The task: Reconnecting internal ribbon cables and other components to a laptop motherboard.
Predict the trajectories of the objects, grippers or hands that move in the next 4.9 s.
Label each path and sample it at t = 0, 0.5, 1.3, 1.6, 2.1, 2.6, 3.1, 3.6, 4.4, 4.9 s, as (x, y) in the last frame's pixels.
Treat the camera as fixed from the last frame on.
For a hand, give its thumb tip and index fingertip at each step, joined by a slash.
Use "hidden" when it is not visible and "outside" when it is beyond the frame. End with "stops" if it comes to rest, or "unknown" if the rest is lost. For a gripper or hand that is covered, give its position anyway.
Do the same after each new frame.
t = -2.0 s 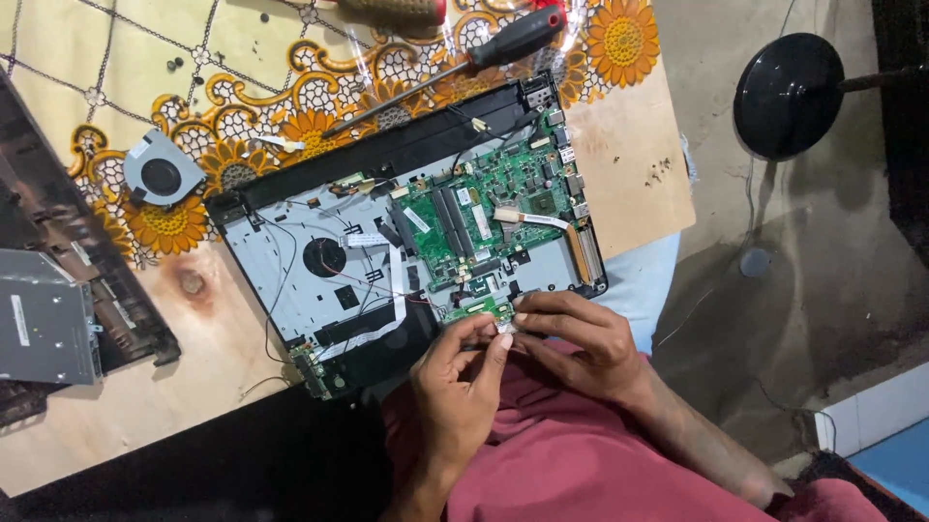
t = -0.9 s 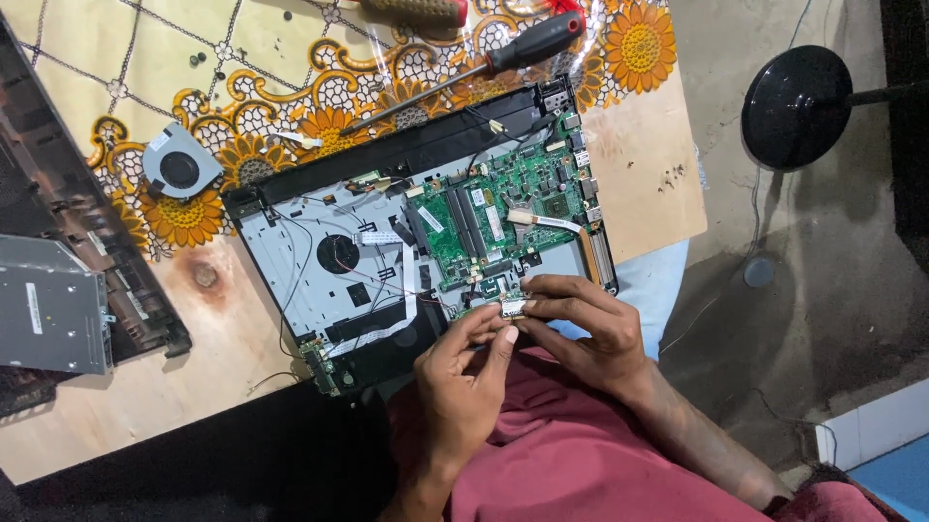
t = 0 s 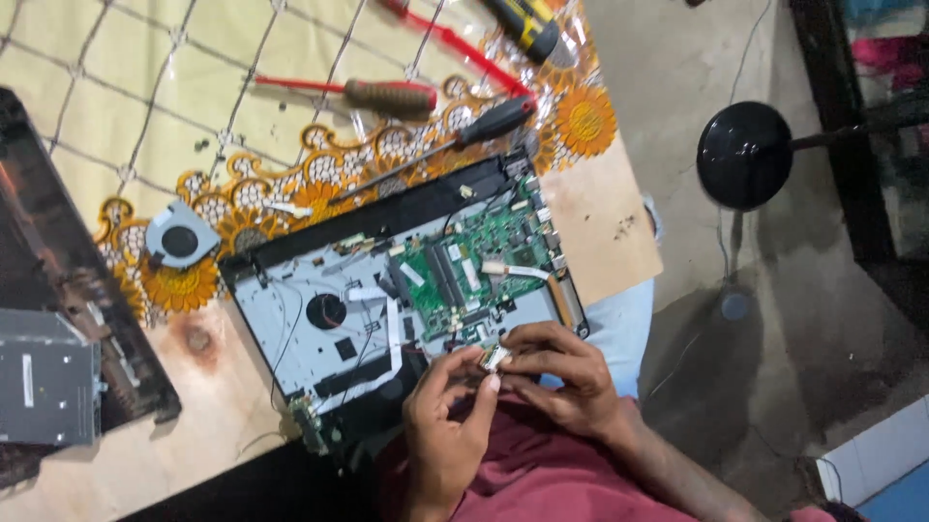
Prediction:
left hand: (493, 385)/(480, 351) (493, 389)/(486, 355) (480, 374)/(474, 360) (476, 372)/(472, 358) (472, 366)/(472, 352) (477, 355)/(476, 353) (477, 344)/(468, 331) (474, 346)/(463, 329) (478, 346)/(463, 330) (471, 349)/(464, 332)
right hand: (507, 386)/(501, 367) (507, 381)/(500, 366) (502, 370)/(495, 356) (502, 370)/(493, 356) (498, 360)/(489, 346) (494, 346)/(485, 347) (494, 345)/(482, 341) (493, 340)/(488, 339) (494, 342)/(487, 345) (515, 348)/(510, 349)

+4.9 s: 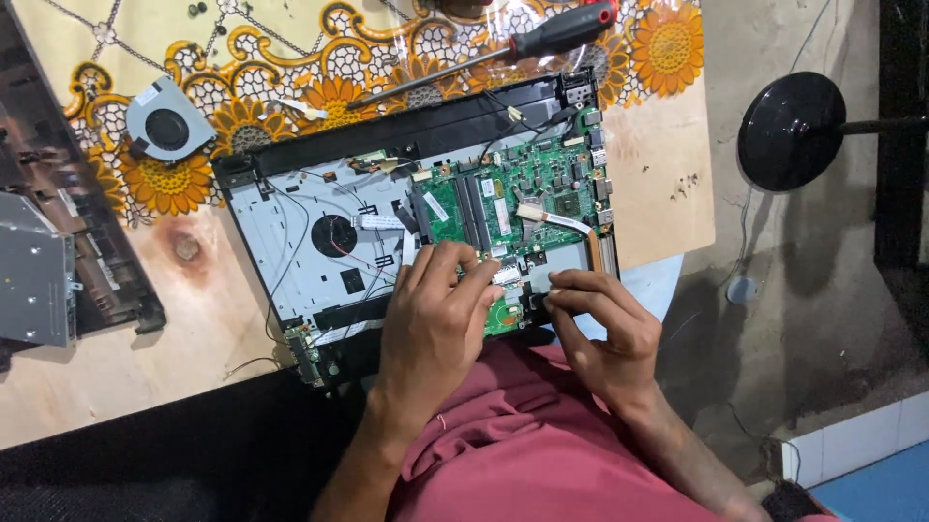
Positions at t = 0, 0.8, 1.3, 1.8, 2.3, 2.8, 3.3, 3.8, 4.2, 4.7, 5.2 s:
small green circuit board: (502, 309) (510, 308) (514, 267) (530, 285) (551, 298) (548, 304) (532, 305) (521, 302) (525, 287) (506, 303) (500, 306)
left hand: (501, 286)/(496, 267) (490, 290)/(499, 273) (546, 331)/(516, 271) (552, 323)/(542, 284) (580, 303)/(560, 283) (580, 302)/(566, 277) (566, 312)/(559, 288) (572, 328)/(558, 292) (574, 346)/(547, 287) (549, 361)/(536, 304) (535, 354)/(533, 301)
right hand: (548, 292)/(544, 293) (685, 222)/(691, 205) (651, 192)/(657, 180) (547, 152)/(548, 126) (317, 37)/(324, 25) (309, 22)/(310, 24) (287, 17)/(299, 12) (266, 11)/(293, 13) outside (620, 276)/(618, 275) (549, 297)/(554, 292)

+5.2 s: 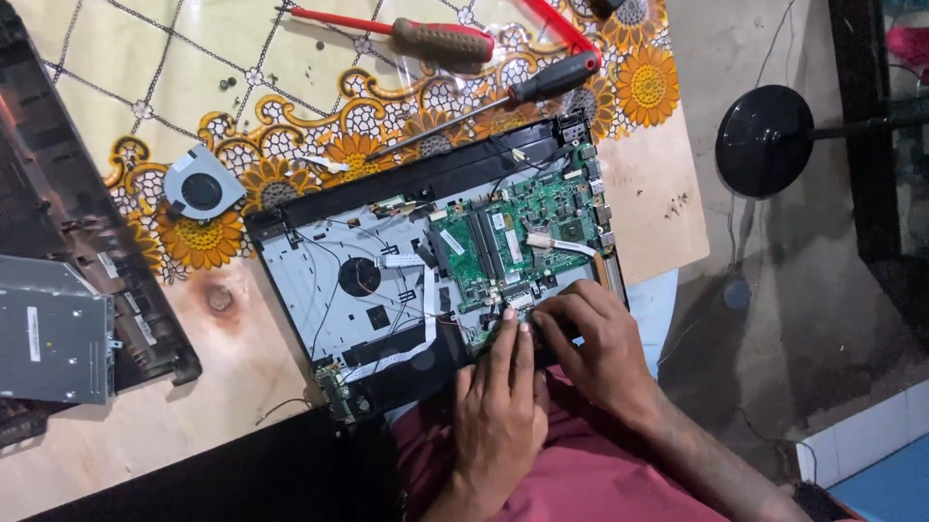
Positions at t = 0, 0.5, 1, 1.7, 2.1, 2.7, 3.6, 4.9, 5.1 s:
red screwdriver with brown grip: (406, 32) (406, 32) (406, 32) (406, 32) (406, 32) (386, 21) (654, 323) (594, 348) (590, 339)
left hand: (532, 375)/(524, 325) (526, 373)/(525, 325) (525, 376)/(526, 322) (524, 369)/(522, 325) (525, 357)/(514, 308) (503, 356)/(511, 302) (511, 337)/(518, 306) (512, 345)/(524, 311) (516, 350)/(525, 307)
right hand: (539, 320)/(543, 314) (539, 317)/(548, 316) (543, 307)/(550, 310) (600, 252)/(599, 240) (582, 62)/(536, 27) (427, 44)/outside (702, 363)/(775, 329) (643, 409)/(694, 388) (672, 415)/(697, 377)

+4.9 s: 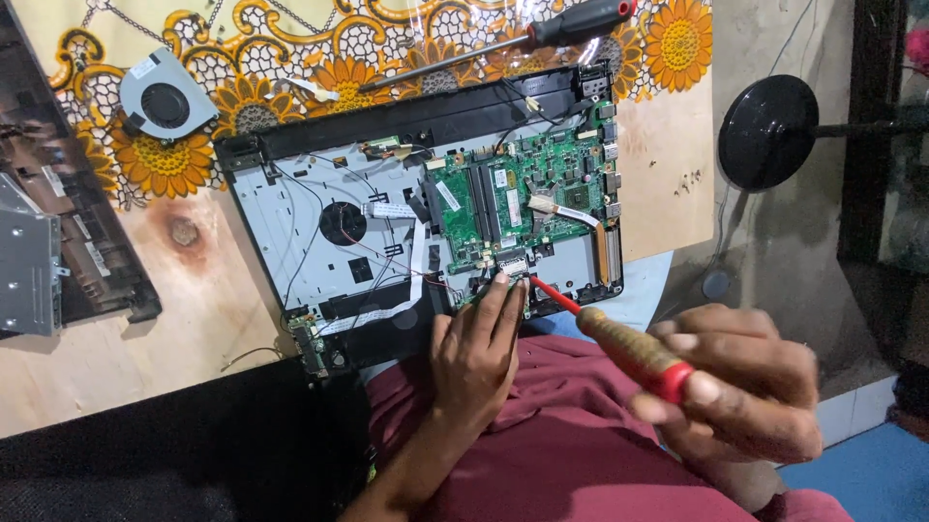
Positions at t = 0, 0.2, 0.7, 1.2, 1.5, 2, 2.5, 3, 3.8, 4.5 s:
red screwdriver with brown grip: (602, 329) (600, 319) (591, 328) (590, 338) (588, 333) (786, 271) (739, 161) (746, 156) (746, 147) (752, 140)
red and black wire: (427, 277) (427, 277) (427, 277) (427, 277) (427, 277) (427, 277) (479, 283) stops
left hand: (501, 317)/(520, 282) (504, 322)/(521, 278) (501, 315)/(520, 277) (505, 312)/(518, 279) (511, 324)/(518, 298) (482, 312)/(479, 299) (479, 272)/(480, 260) (487, 269)/(489, 258) (478, 264)/(484, 276) (484, 267)/(490, 264)
right hand: (641, 398)/(706, 384) (673, 409)/(709, 373) (657, 413)/(683, 420) (613, 419)/(668, 421) (627, 386)/(664, 381) (861, 308)/outside (734, 192)/(759, 198) (707, 179)/(721, 197) (694, 177)/(707, 194) (691, 178)/(706, 194)

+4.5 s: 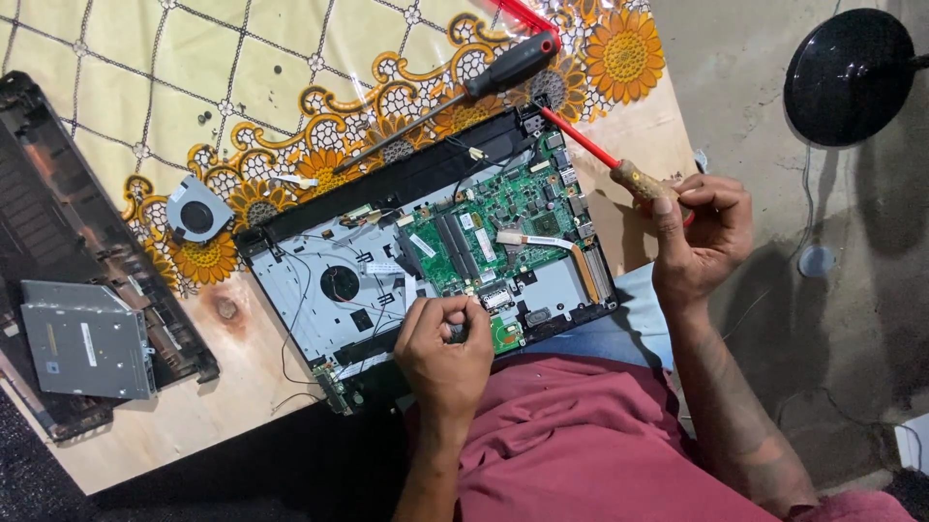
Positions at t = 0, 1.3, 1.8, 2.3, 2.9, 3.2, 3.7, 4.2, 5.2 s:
red screwdriver with brown grip: (626, 175) (622, 173) (621, 172) (622, 170) (625, 170) (624, 169) (637, 171) (687, 165) (281, 33)
left hand: (468, 304)/(470, 302) (469, 304)/(471, 306) (469, 301)/(473, 306) (456, 303)/(457, 286) (470, 286)/(463, 286) (468, 285)/(462, 283) (475, 295)/(478, 288) (440, 406)/(441, 407) (246, 368)/(233, 366)
right hand: (661, 188)/(686, 199) (657, 188)/(682, 199) (658, 187)/(681, 198) (660, 194)/(685, 194) (659, 187)/(684, 196) (657, 188)/(682, 197) (673, 197)/(699, 200) (726, 197)/(739, 193) (307, 44)/(311, 28)

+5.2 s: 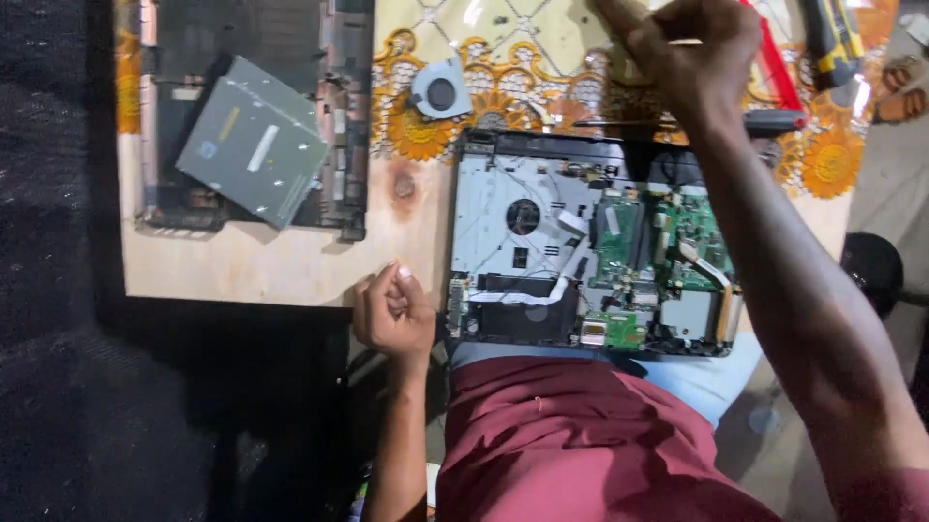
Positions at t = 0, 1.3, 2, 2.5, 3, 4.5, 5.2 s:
red screwdriver with brown grip: (618, 15) (695, 17) stops
long white ribbon cable: (560, 284) (560, 284) (567, 296) (564, 287) (575, 297) (588, 287) (569, 289)
thin black wire: hidden hidden (508, 296) (493, 252) (545, 282) stops
left hand: (396, 270)/(395, 262) (522, 321)/(515, 307) (522, 316)/(514, 312) (462, 266)/(453, 256) (517, 327)/(512, 254) (635, 292)/(639, 271) (630, 310)/(613, 295)
right hand: (641, 35)/(655, 26) (682, 272)/(684, 267) (605, 251)/(608, 224) (618, 271)/(617, 260) (634, 280)/(644, 265) (678, 322)/(672, 324) (699, 318)/(695, 312)

